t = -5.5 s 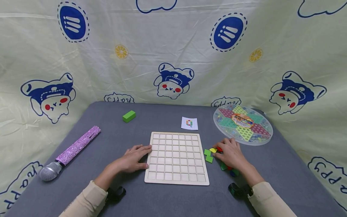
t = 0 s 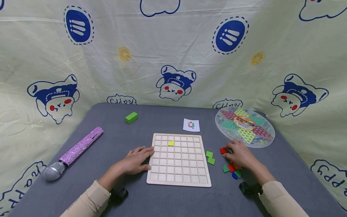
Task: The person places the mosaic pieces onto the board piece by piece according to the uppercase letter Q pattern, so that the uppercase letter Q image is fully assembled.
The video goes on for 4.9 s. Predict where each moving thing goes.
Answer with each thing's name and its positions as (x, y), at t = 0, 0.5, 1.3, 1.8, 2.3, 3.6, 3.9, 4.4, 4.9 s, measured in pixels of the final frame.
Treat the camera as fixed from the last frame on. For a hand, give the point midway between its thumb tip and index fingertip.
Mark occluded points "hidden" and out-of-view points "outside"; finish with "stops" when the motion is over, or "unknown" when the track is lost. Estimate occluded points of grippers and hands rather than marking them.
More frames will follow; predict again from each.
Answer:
red square mosaic piece: (223, 151) (224, 151) (201, 148) (183, 144) (178, 143) stops
right hand: (228, 151) (230, 152) (208, 148) (190, 144) (185, 143) (194, 145) (209, 146) (226, 152) (234, 155)

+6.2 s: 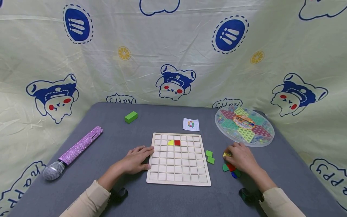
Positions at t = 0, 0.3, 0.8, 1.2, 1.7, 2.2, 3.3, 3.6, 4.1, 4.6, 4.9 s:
yellow quarter-circle mosaic piece: (226, 155) (215, 150) (193, 145) (186, 143) stops
right hand: (229, 155) (219, 151) (198, 146) (191, 145) (191, 144) (191, 144) (198, 142) (210, 144) (218, 157) (219, 161) (218, 161)

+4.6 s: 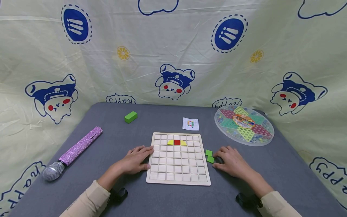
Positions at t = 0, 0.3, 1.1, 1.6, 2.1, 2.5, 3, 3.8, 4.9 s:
light green square mosaic piece: (210, 159) (210, 159) (211, 159) (203, 156) (192, 150) (187, 149) (185, 148) stops
right hand: (218, 160) (218, 160) (218, 159) (210, 156) (200, 150) (195, 147) (192, 147) (193, 146) (215, 152)

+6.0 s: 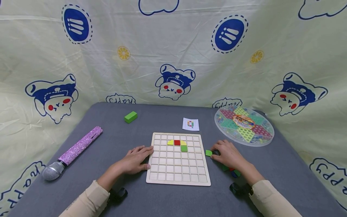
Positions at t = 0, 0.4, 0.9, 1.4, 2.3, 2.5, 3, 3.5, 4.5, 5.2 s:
light green square mosaic piece: (209, 153) (206, 152) (193, 155) (185, 155) stops
orange square mosaic piece: (236, 158) (236, 158) (236, 158) (236, 158) (236, 158) (236, 158) (236, 158) (236, 158) (236, 158) (226, 153)
right hand: (216, 153) (214, 152) (201, 154) (194, 154) (194, 153) (199, 151) (225, 150) (240, 155) (242, 158) (233, 154)

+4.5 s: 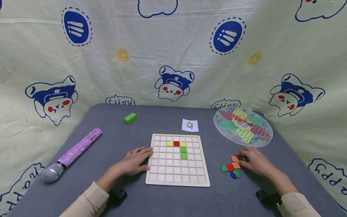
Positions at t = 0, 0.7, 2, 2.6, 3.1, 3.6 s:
orange square mosaic piece: (235, 159) (225, 154) (172, 150) (170, 149) stops
right hand: (241, 158) (232, 155) (182, 148) (178, 148) (178, 149) (185, 149)

